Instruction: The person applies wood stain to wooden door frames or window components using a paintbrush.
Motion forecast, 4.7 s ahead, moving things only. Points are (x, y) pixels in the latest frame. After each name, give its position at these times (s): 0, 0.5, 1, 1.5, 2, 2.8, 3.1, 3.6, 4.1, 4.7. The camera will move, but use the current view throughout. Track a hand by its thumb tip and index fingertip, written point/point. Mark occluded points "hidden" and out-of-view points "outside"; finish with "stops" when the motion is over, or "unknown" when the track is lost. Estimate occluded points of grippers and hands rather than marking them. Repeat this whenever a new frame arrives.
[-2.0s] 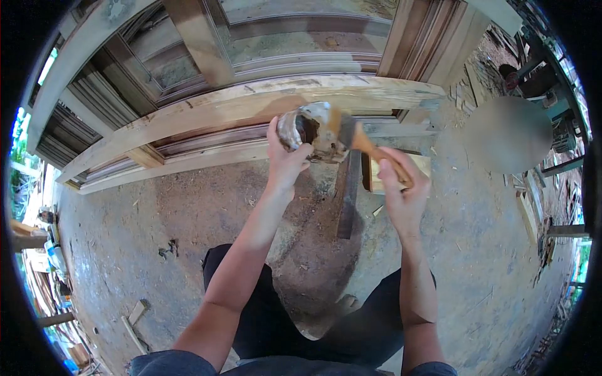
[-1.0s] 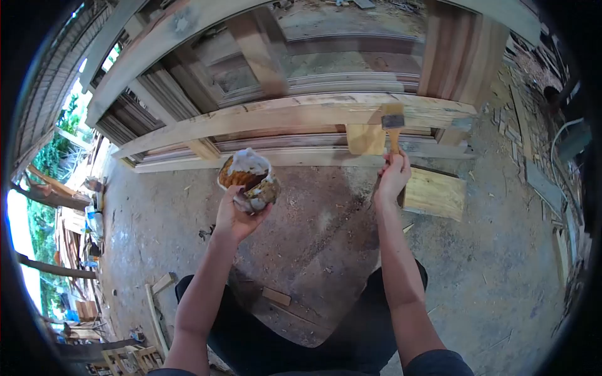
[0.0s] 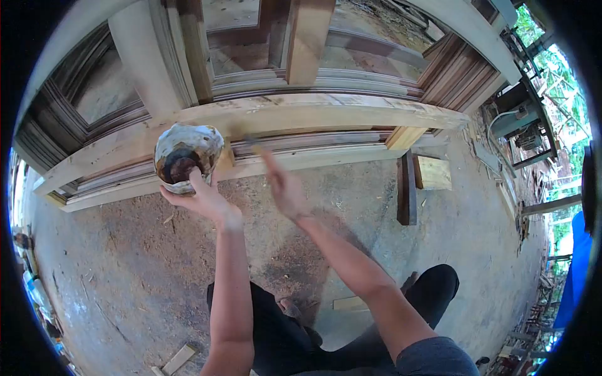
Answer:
stained white plastic container: (188, 158) (192, 146) (161, 163) (189, 151) (276, 137) (308, 149) (304, 153) (226, 186) (164, 181) (93, 173)
wooden-handled paintbrush: (258, 149) (385, 131) (275, 139) (380, 132) (449, 144) (462, 141) (437, 133) (444, 140) (350, 134) (156, 171)
left hand: (193, 169)/(163, 182) (196, 156)/(173, 169) (168, 173)/(147, 188) (201, 163)/(166, 172) (285, 149)/(251, 143) (309, 157)/(297, 153) (307, 161)/(294, 158) (226, 200)/(225, 190) (162, 185)/(165, 182) (95, 183)/(87, 196)
right hand: (276, 168)/(274, 154) (376, 145)/(381, 137) (290, 165)/(286, 147) (381, 146)/(379, 137) (447, 150)/(447, 145) (460, 146)/(458, 143) (437, 148)/(435, 143) (440, 148)/(439, 145) (356, 151)/(353, 141) (172, 189)/(175, 171)

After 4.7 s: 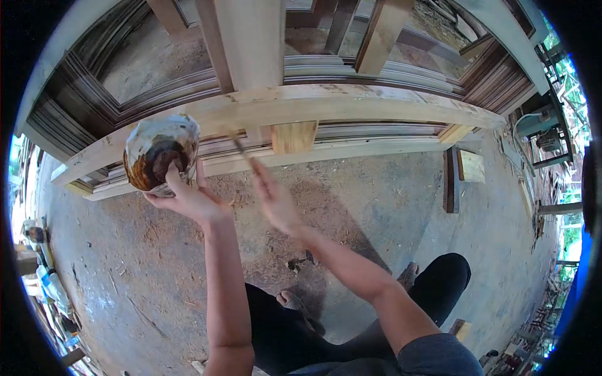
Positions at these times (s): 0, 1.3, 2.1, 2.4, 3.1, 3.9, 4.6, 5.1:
stained white plastic container: (162, 153) (139, 172) (215, 130) (207, 155) (146, 173) (141, 175) (139, 176) (150, 166)
wooden-handled paintbrush: (244, 152) (269, 151) (384, 127) (382, 126) (233, 143) (257, 138) (216, 147) (363, 120)
left hand: (171, 167)/(147, 183) (144, 183)/(132, 193) (221, 143)/(199, 145) (206, 163)/(200, 164) (148, 183)/(146, 197) (143, 183)/(141, 200) (142, 185)/(140, 200) (154, 177)/(146, 188)
right hand: (268, 173)/(266, 153) (288, 174)/(287, 158) (387, 147)/(388, 135) (393, 148)/(388, 137) (246, 164)/(244, 149) (268, 157)/(268, 141) (238, 164)/(236, 152) (355, 140)/(363, 128)

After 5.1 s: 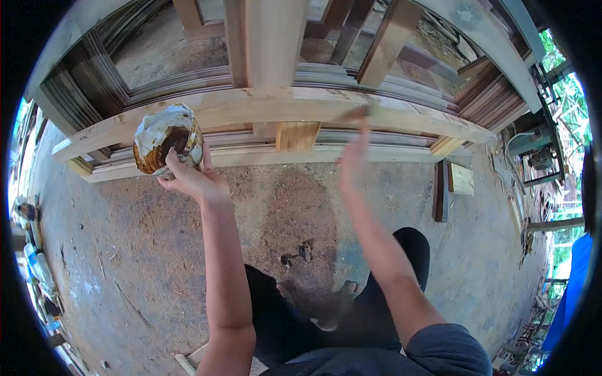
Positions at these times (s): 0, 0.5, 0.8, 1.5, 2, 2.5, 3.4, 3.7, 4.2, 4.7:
stained white plastic container: (168, 140) (190, 134) (181, 145) (160, 216) (208, 168) (200, 178) (153, 167) (143, 157) (152, 149) (156, 148)
wooden-handled paintbrush: (363, 123) (409, 140) (383, 133) (292, 172) (253, 185) (173, 195) (316, 129) (190, 145) (327, 136) (265, 132)
left hand: (173, 149)/(159, 162) (195, 141)/(171, 155) (183, 157)/(165, 155) (166, 229)/(150, 224) (207, 185)/(173, 168) (199, 196)/(183, 158) (142, 177)/(148, 167) (134, 169)/(136, 158) (143, 162)/(141, 149) (147, 160)/(142, 148)
right hand: (355, 140)/(362, 130) (410, 150)/(408, 144) (374, 148)/(376, 138) (309, 184)/(294, 177) (277, 194)/(271, 175) (169, 202)/(172, 198) (308, 150)/(317, 146) (207, 169)/(209, 156) (312, 157)/(321, 147) (268, 157)/(271, 140)

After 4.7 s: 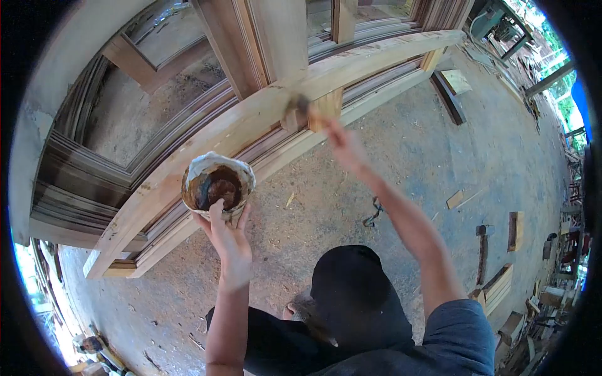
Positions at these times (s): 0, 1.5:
stained white plastic container: (218, 185) (88, 283)
wooden-handled paintbrush: (312, 114) (143, 250)
left hand: (220, 202)/(198, 197) (89, 290)/(91, 281)
right hand: (328, 134)/(322, 118) (158, 261)/(157, 244)

